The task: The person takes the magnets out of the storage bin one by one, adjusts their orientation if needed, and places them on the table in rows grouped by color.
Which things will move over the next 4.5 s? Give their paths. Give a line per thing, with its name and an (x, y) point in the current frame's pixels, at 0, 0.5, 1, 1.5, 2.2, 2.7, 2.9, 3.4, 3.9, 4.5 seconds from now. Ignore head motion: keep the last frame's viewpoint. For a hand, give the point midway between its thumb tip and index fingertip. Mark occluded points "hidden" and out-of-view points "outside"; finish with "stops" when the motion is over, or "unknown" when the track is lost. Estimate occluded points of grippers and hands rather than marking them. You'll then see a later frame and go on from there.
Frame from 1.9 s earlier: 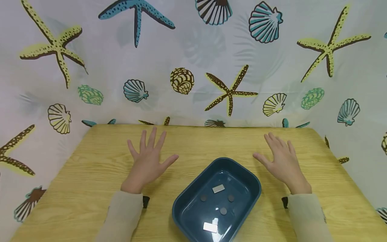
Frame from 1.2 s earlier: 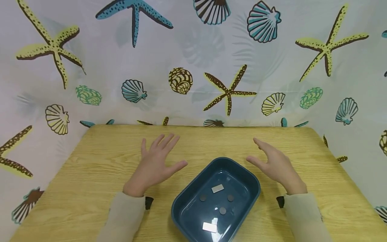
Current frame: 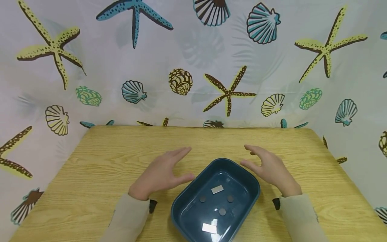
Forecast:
dark blue plastic storage bin: (216, 202) (216, 202) (216, 202) (216, 202) (215, 202) (215, 202) (216, 201) (216, 199) (215, 196) (215, 190)
rectangular silver magnet: (209, 229) (209, 229) (209, 229) (209, 229) (209, 229) (209, 229) (209, 226) (207, 221) (205, 217) (203, 210)
rectangular silver magnet: (217, 190) (217, 190) (217, 190) (217, 190) (217, 190) (217, 190) (217, 188) (218, 184) (218, 182) (219, 178)
left hand: (183, 157) (185, 163) (186, 168) (185, 174) (186, 175) (186, 175) (186, 173) (186, 170) (186, 168) (184, 164)
right hand: (228, 150) (227, 152) (225, 155) (225, 160) (223, 164) (224, 164) (224, 163) (225, 162) (226, 161) (228, 159)

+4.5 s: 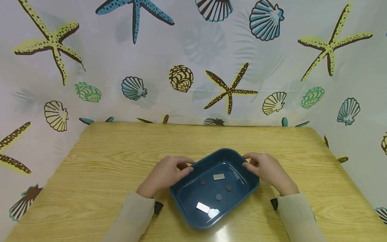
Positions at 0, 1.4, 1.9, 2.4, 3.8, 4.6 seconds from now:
dark blue plastic storage bin: (215, 188) (220, 176) (222, 173) (224, 169) (228, 161) (231, 161)
rectangular silver magnet: (203, 208) (204, 193) (205, 188) (206, 183) (209, 172) (211, 171)
rectangular silver magnet: (219, 177) (225, 169) (227, 167) (230, 164) (235, 159) (237, 160)
left hand: (184, 162) (178, 156) (178, 155) (180, 156) (185, 155) (187, 154)
right hand: (228, 158) (234, 154) (237, 153) (240, 152) (245, 151) (247, 152)

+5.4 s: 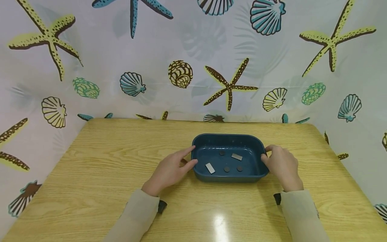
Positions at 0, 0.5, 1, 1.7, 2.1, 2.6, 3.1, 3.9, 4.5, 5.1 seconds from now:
left hand: (186, 151) (186, 151) (186, 150) (186, 147) (190, 147) (194, 148) (197, 152) (200, 157) (200, 159) (199, 161)

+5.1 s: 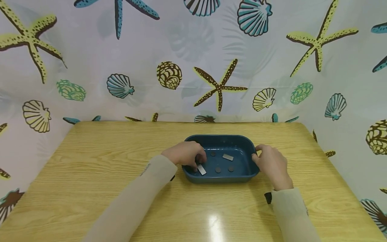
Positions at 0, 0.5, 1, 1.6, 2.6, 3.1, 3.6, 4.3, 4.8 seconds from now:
rectangular silver magnet: (201, 169) (202, 170) (204, 171) (205, 171) (207, 158) (203, 150) (190, 146) (171, 150) (164, 156)
left hand: (191, 162) (191, 163) (191, 164) (190, 166) (193, 155) (189, 149) (178, 147) (160, 148) (154, 153)

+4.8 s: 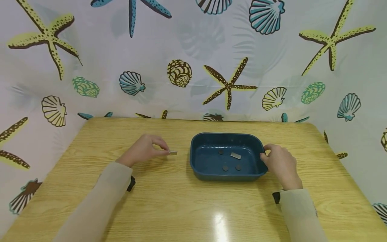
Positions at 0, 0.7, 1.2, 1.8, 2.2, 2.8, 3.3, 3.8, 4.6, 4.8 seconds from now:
left hand: (163, 150) (166, 155) (167, 155) (166, 155) (167, 151) (178, 141) (191, 138) (201, 139) (214, 144) (215, 144)

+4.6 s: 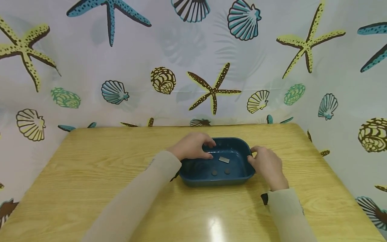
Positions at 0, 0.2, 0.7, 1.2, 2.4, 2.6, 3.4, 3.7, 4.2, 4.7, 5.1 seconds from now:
left hand: (202, 149) (203, 149) (204, 152) (207, 154) (210, 159) (212, 160) (214, 160) (210, 157) (208, 156) (206, 157) (205, 158)

